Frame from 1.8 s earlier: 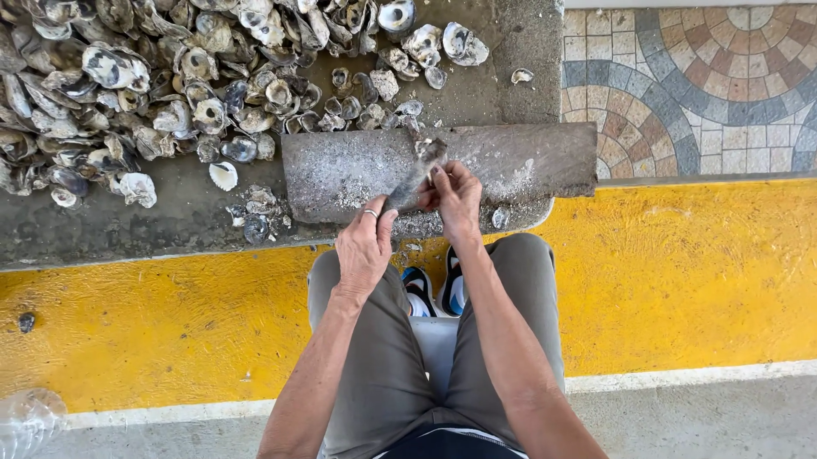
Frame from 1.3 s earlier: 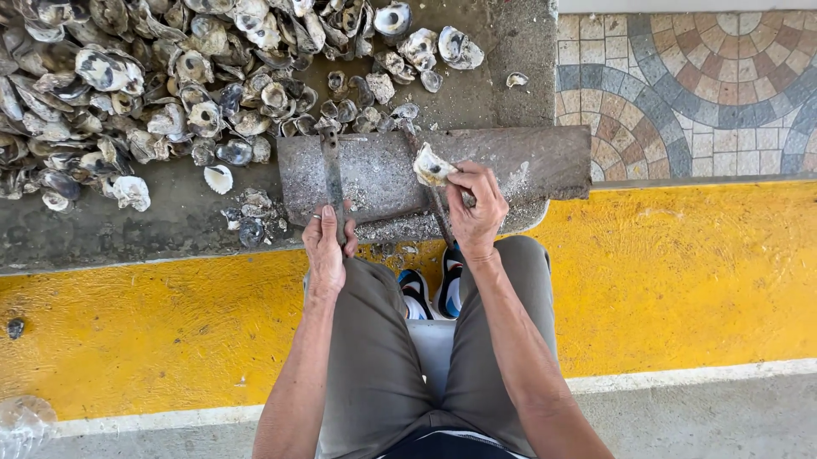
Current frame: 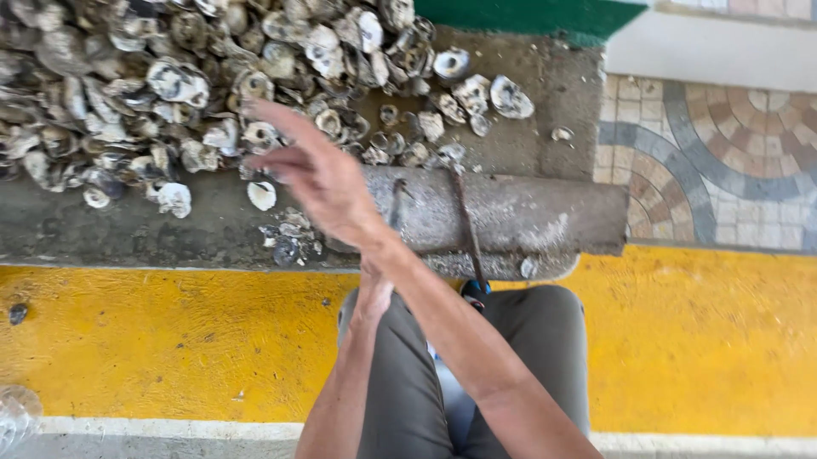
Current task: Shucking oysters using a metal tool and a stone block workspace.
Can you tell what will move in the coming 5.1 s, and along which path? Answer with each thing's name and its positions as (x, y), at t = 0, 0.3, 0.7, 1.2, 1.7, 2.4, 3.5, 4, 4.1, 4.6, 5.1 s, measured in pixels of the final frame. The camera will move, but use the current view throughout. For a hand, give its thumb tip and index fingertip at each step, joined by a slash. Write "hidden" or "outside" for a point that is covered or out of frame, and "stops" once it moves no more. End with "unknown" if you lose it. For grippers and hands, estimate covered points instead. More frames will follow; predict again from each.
grey metal punch tool with nail tip: (396, 214) (405, 222) (412, 201) (484, 206) (490, 190) (460, 224) (401, 225) stops
rusty iron rod: (468, 227) (468, 227) (468, 227) (468, 227) (468, 227) (468, 227) (469, 210) (466, 212) (463, 215) (445, 226) (450, 217)
rough whitish oyster shell: (430, 125) (430, 125) (430, 125) (423, 122) (424, 135) (426, 210) stops
left hand: (393, 241)/(397, 250) (395, 244)/(404, 252) (411, 242)/(399, 217) (421, 120)/(424, 114) (422, 140)/(420, 126) (450, 236)/(444, 227) (392, 235)/(393, 231) (390, 238)/(387, 227) (390, 239)/(387, 226) (389, 239)/(384, 228) (388, 241)/(382, 232)
right hand: (283, 172)/(253, 118) (432, 173)/(424, 164) (412, 214)/(408, 220) (483, 209)/(472, 209) (488, 194)/(477, 195) (464, 229)/(457, 227) (476, 241)/(481, 233) (475, 247)/(477, 244) (474, 250)/(476, 246) (460, 268)/(466, 233) (469, 262)/(473, 227)

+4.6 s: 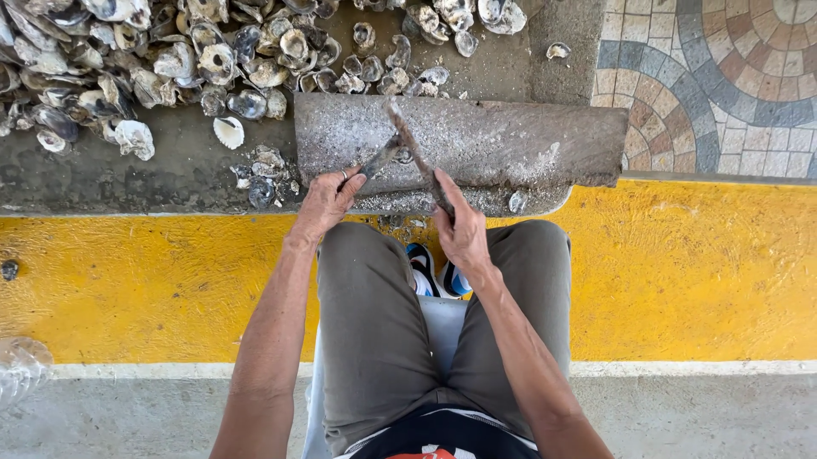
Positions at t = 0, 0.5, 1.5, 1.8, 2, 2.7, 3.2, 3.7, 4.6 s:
grey metal punch tool with nail tip: (370, 167) (373, 166) (397, 158) (405, 164) (412, 168) (392, 146) (393, 141) (415, 154) (466, 159)
rough whitish oyster shell: (402, 153) (402, 153) (438, 141) (438, 147) (445, 148) (449, 150) (414, 175) (430, 198) (280, 155)
left hand: (364, 181)/(360, 170) (364, 183)/(360, 174) (387, 175)/(387, 164) (393, 179)/(393, 167) (397, 186)/(397, 172) (390, 180)/(389, 161) (414, 169)/(407, 163) (431, 189)/(433, 184) (286, 157)/(282, 158)
right hand: (438, 210)/(443, 171) (445, 201)/(445, 161) (455, 152)/(469, 120) (450, 147)/(442, 136) (459, 140)/(451, 131) (468, 148)/(465, 133) (431, 176)/(427, 162) (431, 170)/(420, 170) (468, 175)/(473, 164)

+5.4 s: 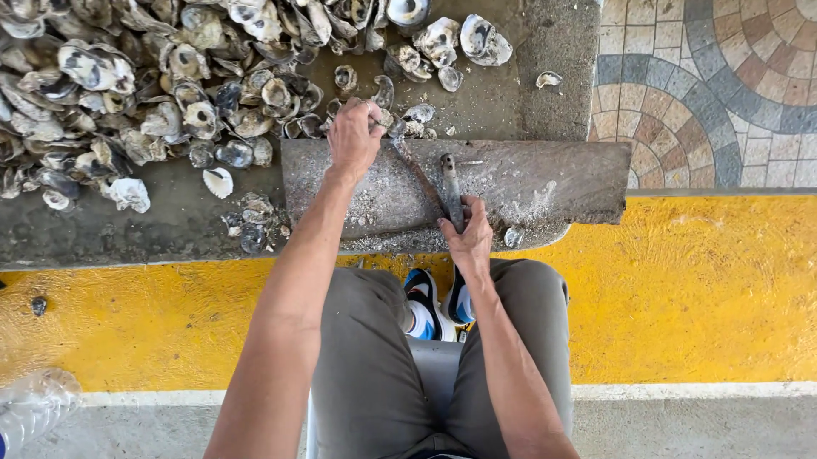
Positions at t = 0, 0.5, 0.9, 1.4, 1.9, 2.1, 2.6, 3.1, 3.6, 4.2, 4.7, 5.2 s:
grey metal punch tool with nail tip: (453, 198) (455, 193) (453, 193) (446, 201) (347, 219) (341, 205) (353, 222) (358, 225) (360, 230) (356, 231) stops
rusty iron rod: (428, 187) (428, 187) (428, 187) (428, 187) (428, 187) (435, 204) (439, 203) (444, 209) (421, 210) (410, 223) (409, 224) (441, 201)
small cream oyster shell: (378, 120) (376, 129) (375, 135) (380, 192) (381, 200) stops
left hand: (380, 125)/(380, 123) (380, 118)/(380, 110) (364, 146)/(365, 145) (378, 213)/(379, 208) (358, 230)/(360, 239) (340, 221)/(341, 221) (354, 238)/(348, 230) (357, 242)/(351, 230) (357, 246)/(347, 230) (357, 245)/(346, 228) (356, 244)/(345, 228) (353, 243)/(353, 239)
right hand: (443, 222)/(462, 201) (446, 217)/(465, 196) (445, 217)/(462, 197) (440, 224)/(445, 210) (436, 247)/(433, 222) (443, 251)/(462, 226) (451, 245)/(456, 227) (450, 249)/(448, 236) (433, 266)/(438, 238) (423, 273)/(420, 245) (423, 280)/(420, 255) (448, 250)/(454, 221)

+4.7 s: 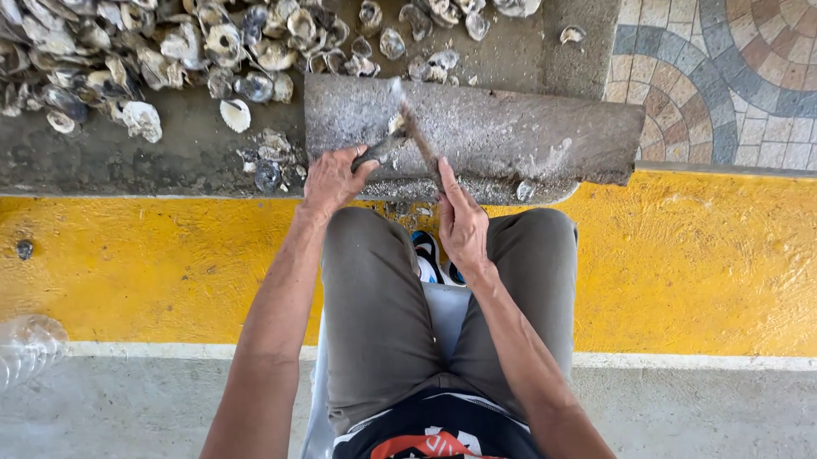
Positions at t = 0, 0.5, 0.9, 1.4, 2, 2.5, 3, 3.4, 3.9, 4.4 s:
grey metal punch tool with nail tip: (374, 152) (373, 151) (356, 118) (381, 106) (399, 129) (466, 158) (478, 166) (475, 154) (465, 158) (466, 154)
rusty iron rod: (426, 153) (454, 143) (452, 143) (456, 144) (458, 146) (451, 141) stops
small cream oyster shell: (398, 126) (398, 126) (398, 126) (405, 133) (416, 162) (435, 170) hidden hidden hidden hidden
left hand: (375, 167)/(364, 152) (372, 166)/(371, 165) (374, 137)/(357, 144) (390, 131)/(383, 135) (409, 155)/(399, 138) (454, 180)/(439, 162) (194, 37)/(205, 53) (347, 25)/(353, 35) (420, 78)/(418, 73) (428, 7)/outside
right hand: (443, 194)/(446, 162) (462, 181)/(473, 148) (465, 192)/(473, 152) (465, 187)/(476, 149) (464, 190)/(466, 151) (472, 147)/(463, 151) (477, 147)/(470, 149) (460, 154)/(480, 146) (453, 167)/(471, 155) (455, 163)/(472, 149)

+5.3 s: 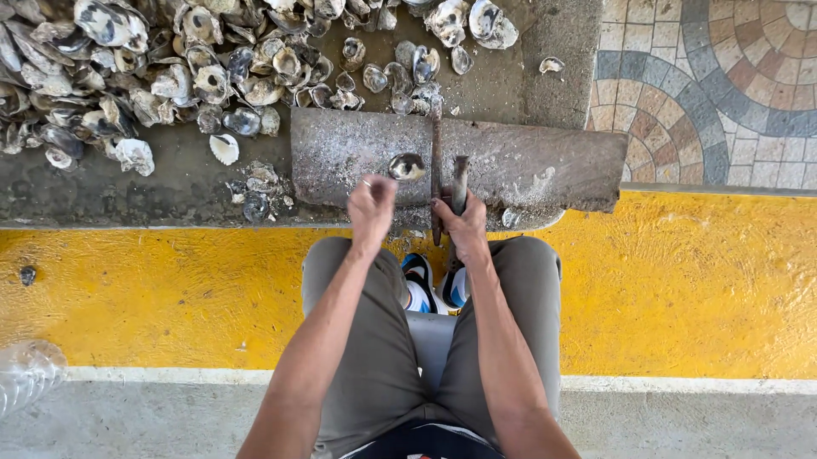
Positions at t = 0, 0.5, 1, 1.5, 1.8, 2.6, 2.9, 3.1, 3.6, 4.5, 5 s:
grey metal punch tool with nail tip: (458, 200) (455, 240) (441, 227) (424, 220) (416, 217) (364, 173) (365, 179) (365, 180) (366, 185) stops
rusty iron rod: (437, 176) (369, 160) (412, 194) (439, 252) (455, 255) (451, 247) (432, 252) (432, 255) (444, 231) (436, 159) (424, 180)
left hand: (394, 180)/(391, 184) (369, 200)/(375, 206) (395, 249)/(395, 233) (431, 254)/(435, 260) (425, 251)/(431, 242) (353, 197)/(357, 195) (355, 201)/(349, 192) (353, 201)/(350, 194) (359, 205)/(350, 194) stops
right hand: (434, 204)/(440, 196) (438, 238)/(452, 218) (435, 222)/(434, 201) (429, 244)/(421, 254) (451, 248)/(446, 263) (437, 261)/(436, 240) (430, 272)/(428, 252) (428, 267)/(427, 248) (437, 266)/(441, 235) (430, 215)/(432, 183) (423, 217)/(420, 188)

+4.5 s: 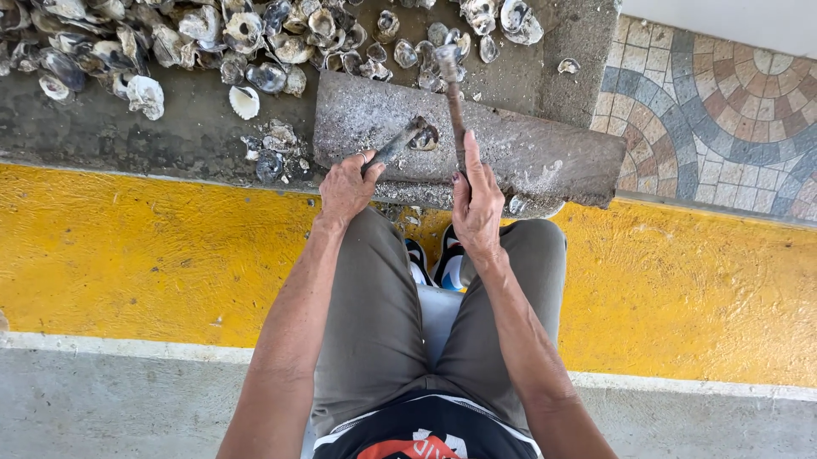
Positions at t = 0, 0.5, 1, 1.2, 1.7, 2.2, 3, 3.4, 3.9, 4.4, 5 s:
grey metal punch tool with nail tip: (389, 150) (391, 149) (394, 156) (397, 156) (402, 146) (384, 117) (400, 133) (400, 130) (416, 125) (445, 135) (444, 140)
rusty iron rod: (458, 130) (440, 153) (460, 144) (453, 139) (466, 131) (457, 143) (455, 155) (451, 160) (465, 154) (479, 172) (477, 177)
dark and white oyster shell: (423, 136) (423, 136) (429, 138) (427, 136) (442, 131) (424, 153) (427, 161) (428, 155) (423, 140) (395, 130) (30, 18)
left hand: (383, 166)/(373, 152) (384, 165)/(373, 151) (387, 170)/(380, 152) (387, 174)/(381, 154) (392, 170)/(389, 158) (408, 155)/(396, 150) (415, 166)/(409, 164) (420, 161)/(414, 161) (395, 138)/(395, 138) (388, 131)/(385, 132) (31, 47)/(61, 30)
right hand: (461, 174)/(475, 137) (445, 182)/(448, 151) (447, 148)/(448, 149) (442, 144)/(442, 143) (455, 144)/(458, 138) (447, 166)/(450, 159) (431, 179)/(442, 170) (416, 192)/(433, 183) (432, 176)/(451, 169) (445, 184)/(462, 179) (445, 188)/(464, 184)

